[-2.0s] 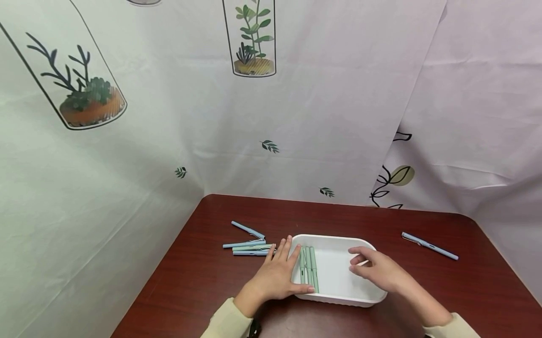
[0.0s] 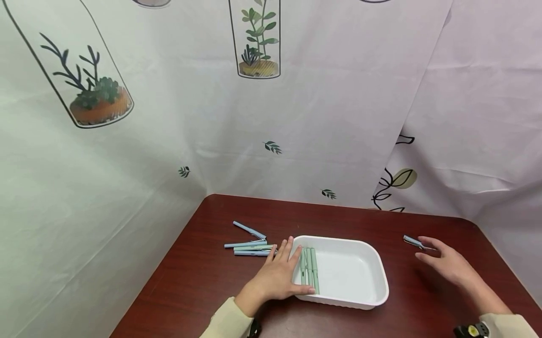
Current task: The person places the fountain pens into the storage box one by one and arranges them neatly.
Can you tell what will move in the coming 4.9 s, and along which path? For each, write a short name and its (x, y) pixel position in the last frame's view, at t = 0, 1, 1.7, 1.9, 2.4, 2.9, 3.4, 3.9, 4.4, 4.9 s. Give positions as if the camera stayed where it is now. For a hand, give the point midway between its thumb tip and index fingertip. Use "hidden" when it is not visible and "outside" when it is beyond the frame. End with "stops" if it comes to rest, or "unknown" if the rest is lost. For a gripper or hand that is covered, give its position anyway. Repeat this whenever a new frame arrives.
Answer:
light blue fountain pen: (426, 247) (426, 247) (428, 248) (429, 247) (429, 248) (429, 245) (427, 244) (419, 253) (410, 254) (385, 261)
right hand: (419, 248) (430, 245) (429, 247) (430, 248) (435, 252) (436, 249) (433, 250) (422, 257) (406, 258) (384, 268)

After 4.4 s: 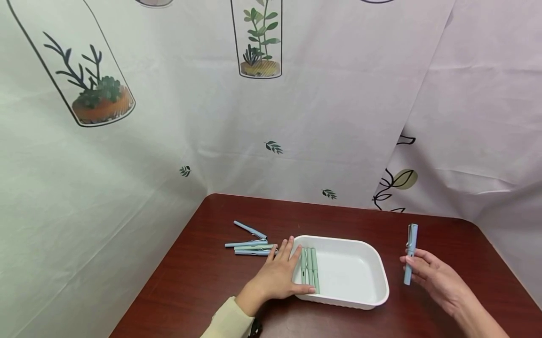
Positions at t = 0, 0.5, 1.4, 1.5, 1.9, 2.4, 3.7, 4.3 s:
light blue fountain pen: (411, 253) (387, 262) (362, 265) (359, 265) (354, 265) (347, 265) (332, 269) (326, 270)
right hand: (406, 258) (384, 268) (361, 272) (359, 272) (353, 273) (345, 273) (330, 278) (325, 279)

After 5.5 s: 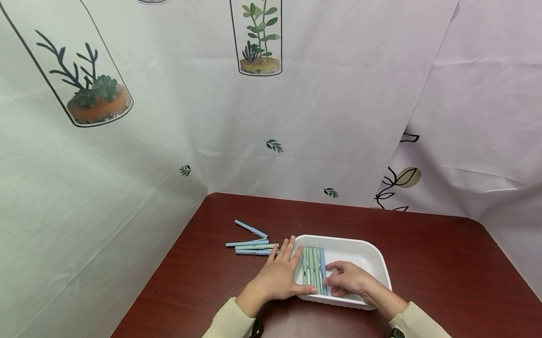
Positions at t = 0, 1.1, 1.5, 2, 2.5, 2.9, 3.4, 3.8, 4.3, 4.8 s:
right hand: (324, 281) (340, 271) (353, 268) (366, 269) (369, 272) (368, 272) stops

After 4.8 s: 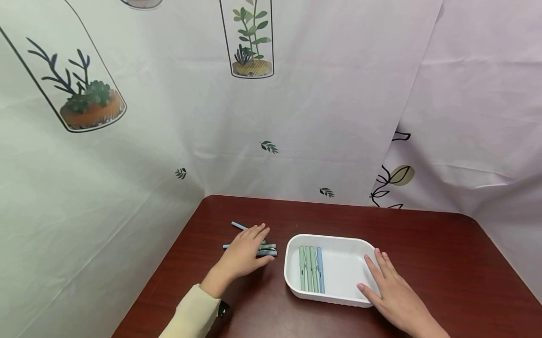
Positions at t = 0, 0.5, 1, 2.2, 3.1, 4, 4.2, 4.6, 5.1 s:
light blue fountain pen: (258, 253) (258, 253) (258, 253) (256, 253) (259, 259) (262, 264) (260, 260) (269, 255) (293, 255)
left hand: (267, 246) (253, 255) (247, 260) (245, 259) (244, 266) (249, 279) (252, 277) (264, 270) (290, 271)

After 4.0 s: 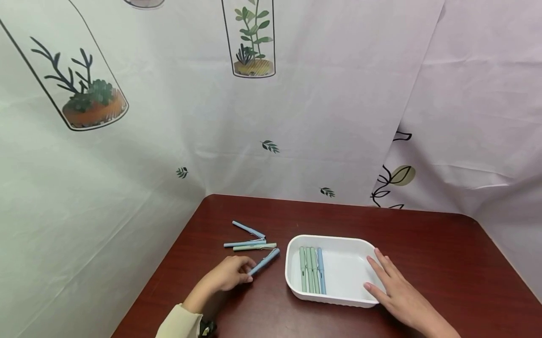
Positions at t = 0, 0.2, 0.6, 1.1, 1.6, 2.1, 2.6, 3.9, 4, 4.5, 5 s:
light blue fountain pen: (263, 263) (261, 259) (270, 254) (293, 255) (315, 259) (328, 262) (334, 262) (350, 267) (351, 267) (354, 274) (357, 275)
left hand: (249, 278) (253, 276) (265, 269) (290, 270) (313, 274) (327, 277) (335, 277) (353, 280) (353, 281) (355, 288) (356, 286)

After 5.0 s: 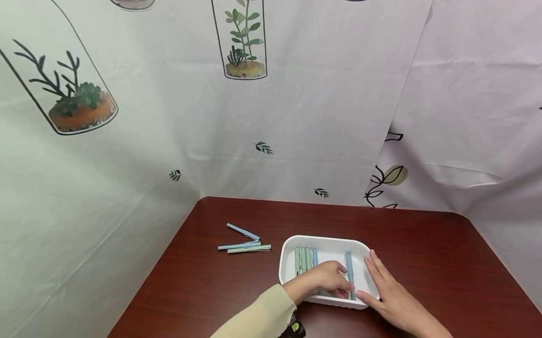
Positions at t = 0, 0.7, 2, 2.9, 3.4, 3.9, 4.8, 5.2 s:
light green fountain pen: (249, 249) (249, 249) (249, 249) (249, 249) (249, 249) (250, 251) (252, 255) (261, 249)
left hand: (350, 287) (331, 274) (271, 252) (252, 255) (249, 259) (244, 260) (244, 264) (256, 257)

